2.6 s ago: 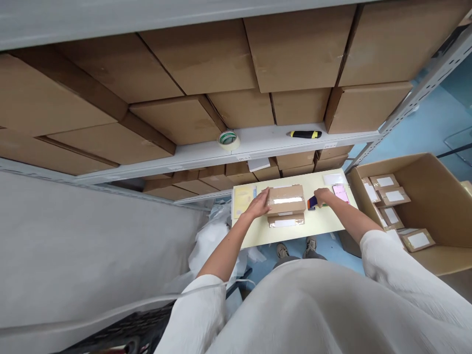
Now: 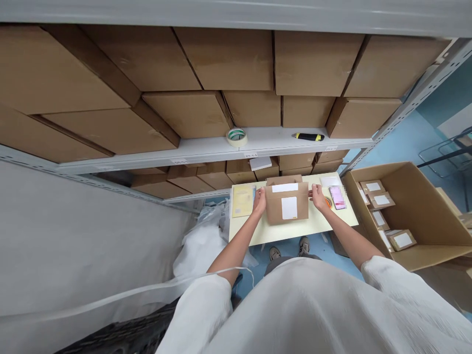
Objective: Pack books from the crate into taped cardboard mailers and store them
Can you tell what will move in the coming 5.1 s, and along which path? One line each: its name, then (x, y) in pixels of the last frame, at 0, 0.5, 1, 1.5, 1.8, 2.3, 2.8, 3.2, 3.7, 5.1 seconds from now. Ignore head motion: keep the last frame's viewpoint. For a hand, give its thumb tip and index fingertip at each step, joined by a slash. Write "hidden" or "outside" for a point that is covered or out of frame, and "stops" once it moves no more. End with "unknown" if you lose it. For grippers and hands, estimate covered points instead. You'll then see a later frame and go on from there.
yellow book in plastic sleeve: (243, 202) (243, 202) (243, 202) (243, 202) (243, 202) (244, 201) (244, 200) (244, 200) (235, 183) (282, 197)
left hand: (262, 187)/(264, 189) (269, 196)/(264, 188) (273, 204)/(275, 194) (275, 214)/(268, 194) (249, 198)/(249, 191) (238, 205)/(229, 203) (239, 206)/(233, 205) (239, 204)/(233, 201) (224, 191)/(217, 185) (253, 193)/(254, 188)
right hand: (312, 185)/(311, 188) (304, 191)/(303, 189) (298, 194)/(300, 191) (296, 209)/(291, 182) (297, 208)/(291, 181) (298, 208)/(293, 181) (297, 209)/(293, 181) (296, 209)/(293, 182) (296, 209)/(291, 183) (313, 181)/(311, 179)

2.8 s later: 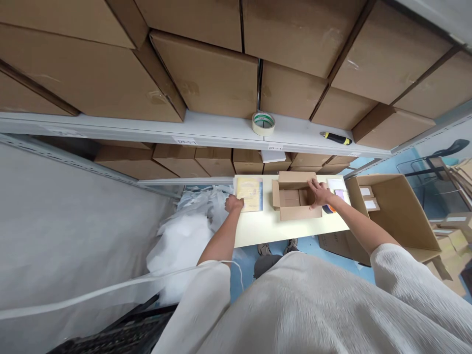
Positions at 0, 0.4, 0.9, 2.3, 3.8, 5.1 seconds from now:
orange and blue tape dispenser: (329, 208) (329, 208) (329, 208) (329, 208) (325, 200) (310, 188)
yellow book in plastic sleeve: (249, 194) (250, 194) (255, 177) (296, 196) hidden hidden
left hand: (243, 200)/(236, 198) (245, 198)/(237, 193) (244, 186)/(235, 178) (267, 189)/(268, 183) (288, 203)/(290, 191) (286, 193)/(287, 186)
right hand: (310, 210)/(306, 181) (308, 211)/(305, 182) (307, 210)/(303, 182) (328, 184)/(326, 182) (324, 205)/(325, 203) (320, 187)/(315, 186)

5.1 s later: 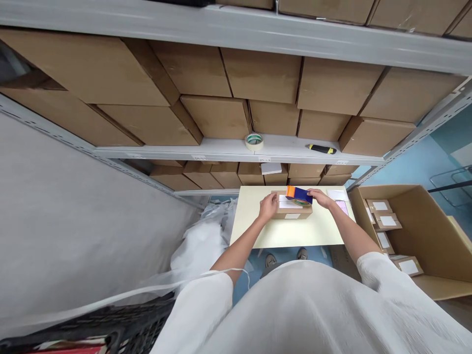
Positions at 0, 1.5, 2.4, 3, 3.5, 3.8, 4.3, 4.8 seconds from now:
orange and blue tape dispenser: (299, 195) (300, 196) (291, 194) (292, 195) (293, 194) (294, 196) (331, 198) (328, 200)
left hand: (277, 199)/(279, 194) (265, 191)/(258, 185) (270, 204)/(265, 203) (274, 204)/(272, 192) (279, 209)/(279, 192) (280, 208)/(281, 194) unknown
right hand: (307, 194)/(305, 194) (305, 205)/(305, 197) (300, 201)/(301, 194) (301, 202)/(300, 194) (304, 201)/(302, 195) (307, 202)/(303, 196) (344, 202)/(336, 197) (339, 205)/(333, 200)

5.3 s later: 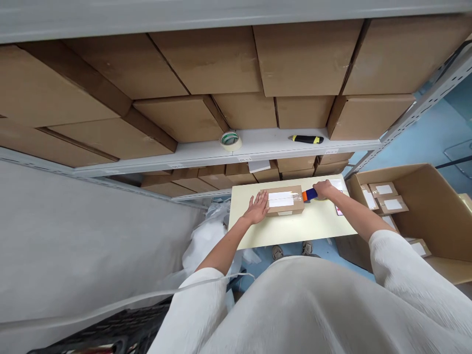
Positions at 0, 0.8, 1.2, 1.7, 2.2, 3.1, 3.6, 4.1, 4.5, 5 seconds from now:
orange and blue tape dispenser: (310, 195) (316, 196) (315, 205) (316, 206) stops
white shipping label: (336, 184) (336, 184) (336, 184) (336, 184) (336, 184) (336, 184) (327, 182) (332, 180) (329, 180) (327, 178)
left hand: (268, 207)/(268, 192) (269, 207)/(268, 193) (269, 207)/(269, 193) (278, 206)/(283, 194) (313, 201)/(319, 196) (317, 201)/(321, 195) (330, 185)/(329, 181) (330, 181)/(330, 177) (320, 182)/(319, 176) (314, 177)/(312, 171)
right hand: (319, 199)/(316, 192) (317, 198)/(323, 198) (319, 211)/(319, 205) (327, 209)/(328, 206) (337, 200)/(334, 199) (325, 185)/(326, 184) (334, 180)/(333, 182) (343, 178)/(341, 180) (351, 179)/(348, 180) (355, 181)/(354, 177)

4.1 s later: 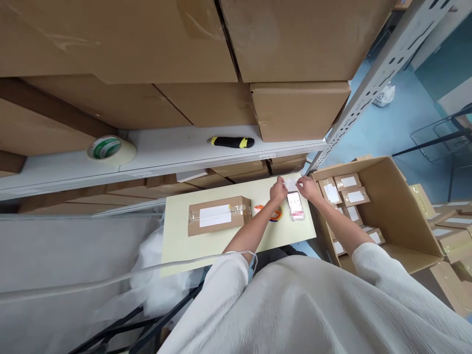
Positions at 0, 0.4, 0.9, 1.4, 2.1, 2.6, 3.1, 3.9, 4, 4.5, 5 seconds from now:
white shipping label: (291, 183) (287, 183) (284, 181) (268, 187) (227, 197) (226, 203) (233, 207) (234, 207) (234, 208) (231, 209) (235, 207)
left hand: (283, 188)/(284, 182) (272, 189)/(271, 182) (262, 186)/(259, 180) (253, 194)/(248, 186) (190, 211)/(193, 214) (191, 220)/(190, 228) (199, 222)/(205, 225) (199, 225)/(205, 221) (198, 225)/(204, 221) (206, 232)/(214, 213) (211, 233)/(210, 210)
right hand: (298, 184)/(297, 185) (308, 184)/(306, 183) (312, 186)/(312, 180) (277, 200)/(277, 191) (226, 204)/(232, 203) (221, 214)/(227, 213) (235, 216)/(235, 216) (235, 213)/(237, 213) (235, 214)/(237, 211) (214, 236)/(217, 215) (223, 224)/(236, 205)

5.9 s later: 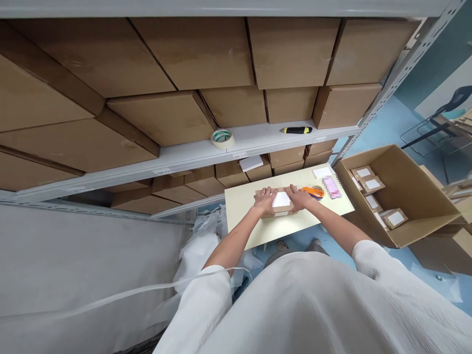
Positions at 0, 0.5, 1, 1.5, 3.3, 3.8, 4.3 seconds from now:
small cardboard mailer box: (281, 201) (291, 211) (336, 221) (385, 206) (382, 193) (384, 192) (381, 195)
white shipping label: (281, 199) (294, 209) (344, 222) (394, 207) (387, 190) stops
left hand: (273, 216)/(278, 190) (287, 228)/(292, 199) (335, 240)/(343, 210) (376, 215)/(398, 197) (371, 192)/(370, 185) unknown
right hand: (289, 215)/(284, 189) (306, 226)/(298, 199) (354, 242)/(348, 211) (395, 228)/(403, 202) (387, 200)/(395, 195) (388, 200)/(395, 196) (385, 203)/(392, 198)

